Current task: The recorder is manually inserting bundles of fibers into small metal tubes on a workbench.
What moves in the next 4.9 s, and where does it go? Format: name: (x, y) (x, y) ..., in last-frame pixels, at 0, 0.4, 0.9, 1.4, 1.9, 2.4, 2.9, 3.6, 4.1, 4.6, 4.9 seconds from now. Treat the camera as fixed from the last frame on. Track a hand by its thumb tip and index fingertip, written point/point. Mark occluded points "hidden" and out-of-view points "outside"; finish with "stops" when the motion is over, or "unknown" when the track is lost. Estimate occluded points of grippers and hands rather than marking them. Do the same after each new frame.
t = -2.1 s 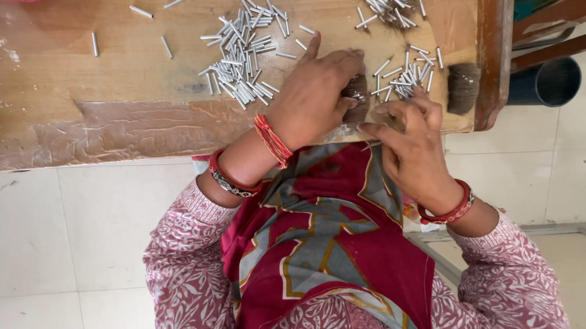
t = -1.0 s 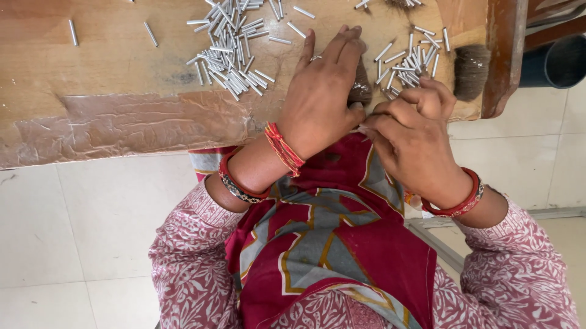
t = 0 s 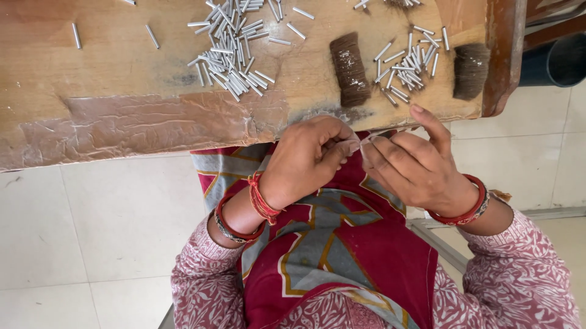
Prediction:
small silver metal tube: (279, 41) (279, 41) (316, 81) (361, 130) (372, 158) (367, 142) (365, 143) (370, 152) (377, 118) hidden hidden
small tuft of brown fibers: (361, 143) (361, 147) (371, 138) (370, 136) (377, 158) (362, 142) (360, 142) (362, 127) (363, 116) hidden hidden
left hand: (348, 148)/(347, 141) (357, 150)/(357, 153) (281, 49)/(285, 42) (359, 148)/(370, 130) (356, 149)/(356, 143) (350, 139)/(347, 129) (349, 142)/(345, 133) (355, 150)/(354, 145) (354, 138)/(357, 125) (323, 115)/(324, 69) (347, 129)/(333, 77)
right hand: (370, 155)/(368, 144) (370, 155)/(366, 140) (384, 141)/(382, 130) (387, 146)/(386, 140) (381, 159)/(385, 152) (377, 147)/(372, 134) (370, 156)/(376, 125) (382, 155)/(375, 142) (388, 127)/(385, 119) (399, 88)/(403, 56) (429, 127)/(399, 47)

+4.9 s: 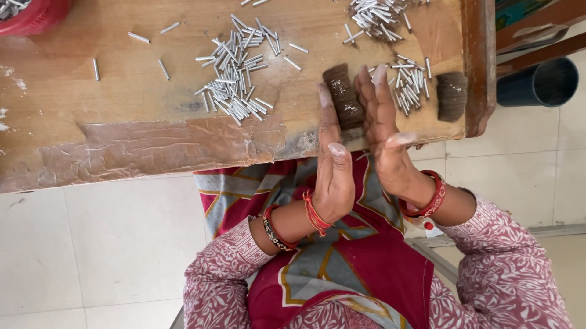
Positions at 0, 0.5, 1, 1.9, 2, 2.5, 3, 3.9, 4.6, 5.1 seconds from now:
small tuft of brown fibers: hidden hidden hidden hidden hidden hidden hidden hidden (345, 145) (351, 159)
left hand: (336, 142)/(323, 96) (345, 139)/(341, 108) (348, 130)/(345, 113) (330, 123)/(325, 105) (312, 133)/(322, 100) (333, 160)/(316, 104) (340, 126)/(348, 69) (348, 132)/(350, 59) (333, 128)/(327, 86) (341, 163)/(339, 157)
right hand: (409, 138)/(381, 69) (366, 132)/(358, 114) (362, 132)/(360, 120) (356, 133)/(350, 119) (354, 135)/(354, 112) (409, 153)/(383, 87) (380, 144)/(359, 145) (365, 149)/(360, 145) (363, 154)/(354, 143) (360, 171)/(359, 160)

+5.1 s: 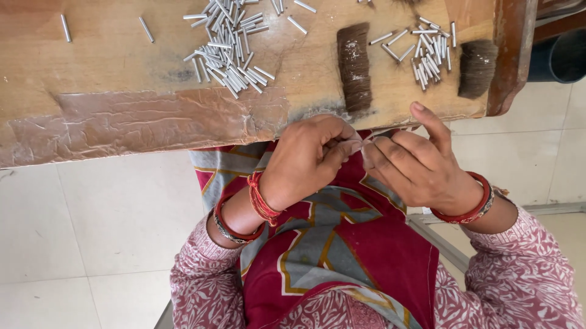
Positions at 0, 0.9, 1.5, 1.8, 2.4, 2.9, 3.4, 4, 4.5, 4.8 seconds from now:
small silver metal tube: (297, 25) (348, 96) (374, 132) (379, 157) (374, 150) (374, 144) (375, 148) (375, 132) (397, 79) (397, 79)
small tuft of brown fibers: (362, 143) (373, 138) (377, 142) (381, 157) (369, 149) (370, 143) hidden hidden hidden hidden
left hand: (351, 147)/(349, 141) (302, 39)/(305, 30) (362, 141)/(362, 131) (360, 146)/(360, 137) (355, 143)/(353, 135) (357, 142)/(353, 134) (358, 148)/(353, 137) (362, 132)/(357, 123) (350, 99)/(363, 66) (356, 113)/(368, 42)
right hand: (370, 156)/(371, 144) (387, 143)/(385, 134) (390, 152)/(391, 145) (386, 159)/(389, 151) (378, 152)/(378, 140) (376, 148)/(378, 124) (389, 152)/(382, 135) (387, 138)/(382, 129) (398, 120)/(371, 121) (377, 131)/(373, 126)

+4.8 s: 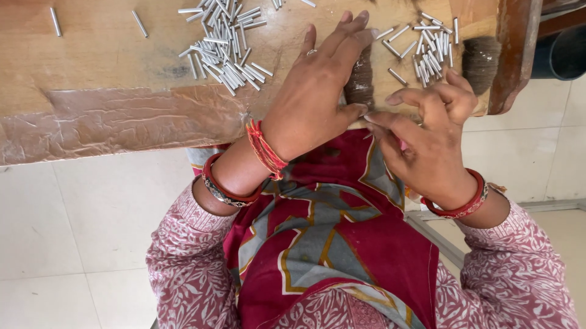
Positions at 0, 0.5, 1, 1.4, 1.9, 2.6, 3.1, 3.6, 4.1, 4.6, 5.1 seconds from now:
small silver metal tube: (309, 3) (309, 3) (309, 3) (309, 3) (309, 3) outside (376, 113) (381, 152) (375, 139) stops
small tuft of brown fibers: hidden hidden (363, 113) (358, 130) (371, 141) (377, 131) (379, 130) (383, 152) (369, 137) hidden hidden
left hand: (357, 108)/(370, 34) (360, 106)/(366, 33) (359, 93)/(361, 32) (351, 137)/(342, 124) (364, 146)/(360, 147) (307, 5)/outside (367, 131)/(377, 109) (361, 143)/(361, 133) (357, 132)/(353, 122) (357, 139)/(355, 128) (357, 142)/(354, 133)
right hand: (378, 128)/(374, 122) (376, 126)/(376, 125) (376, 127)/(369, 119) (369, 143)/(369, 131) (371, 157)/(376, 131) (399, 137)/(391, 128) (392, 141)/(392, 136) (386, 154)/(390, 146) (382, 140)/(378, 131) (384, 146)/(382, 130) (385, 150)/(386, 128)

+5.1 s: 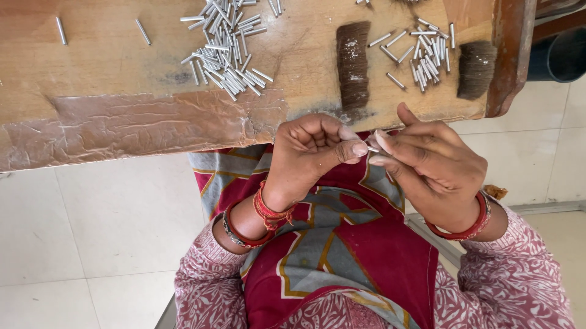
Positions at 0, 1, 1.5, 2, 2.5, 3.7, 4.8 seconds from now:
small silver metal tube: (373, 149) (374, 142) (403, 74) stops
small tuft of brown fibers: hidden hidden hidden hidden (357, 123) (362, 137) (370, 133)
left hand: (354, 148)/(351, 139) (362, 141)/(357, 137) (341, 89)/(357, 58) (350, 102)/(363, 33) (354, 101)/(361, 32) (352, 141)/(349, 134) (253, 40)/(265, 18)
right hand: (382, 156)/(382, 135) (381, 146)/(375, 136) (395, 120)/(365, 113) (366, 122)/(367, 116) (373, 130)/(368, 124) (366, 147)/(369, 136) (386, 138)/(381, 127)

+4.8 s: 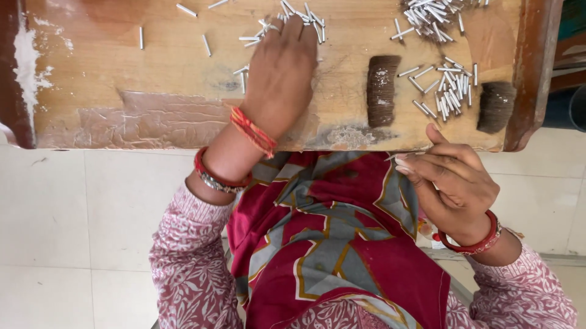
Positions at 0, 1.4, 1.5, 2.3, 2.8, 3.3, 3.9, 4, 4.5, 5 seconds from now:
small silver metal tube: hidden (389, 160) (389, 161) (392, 170) (397, 139) hidden hidden hidden hidden hidden
small tuft of brown fibers: (391, 157) (385, 158) (385, 158) (386, 144) (387, 135) hidden hidden hidden hidden hidden
left hand: (292, 65)/(305, 48) (372, 155)/(368, 147) (374, 158)/(370, 149) (375, 165)/(372, 158) (378, 136)/(375, 123) (370, 115)/(383, 92) (373, 124)/(388, 65) (373, 123)/(388, 66) (373, 117)/(387, 59) (355, 134)/(348, 113)
right hand: (405, 164)/(402, 153) (397, 163)/(395, 150) (397, 164)/(395, 151) (399, 172)/(398, 157) (407, 148)/(409, 139) (413, 142)/(387, 138) (391, 143)/(389, 143) (395, 145)/(389, 143) (386, 147)/(391, 144) (383, 158)/(382, 145)

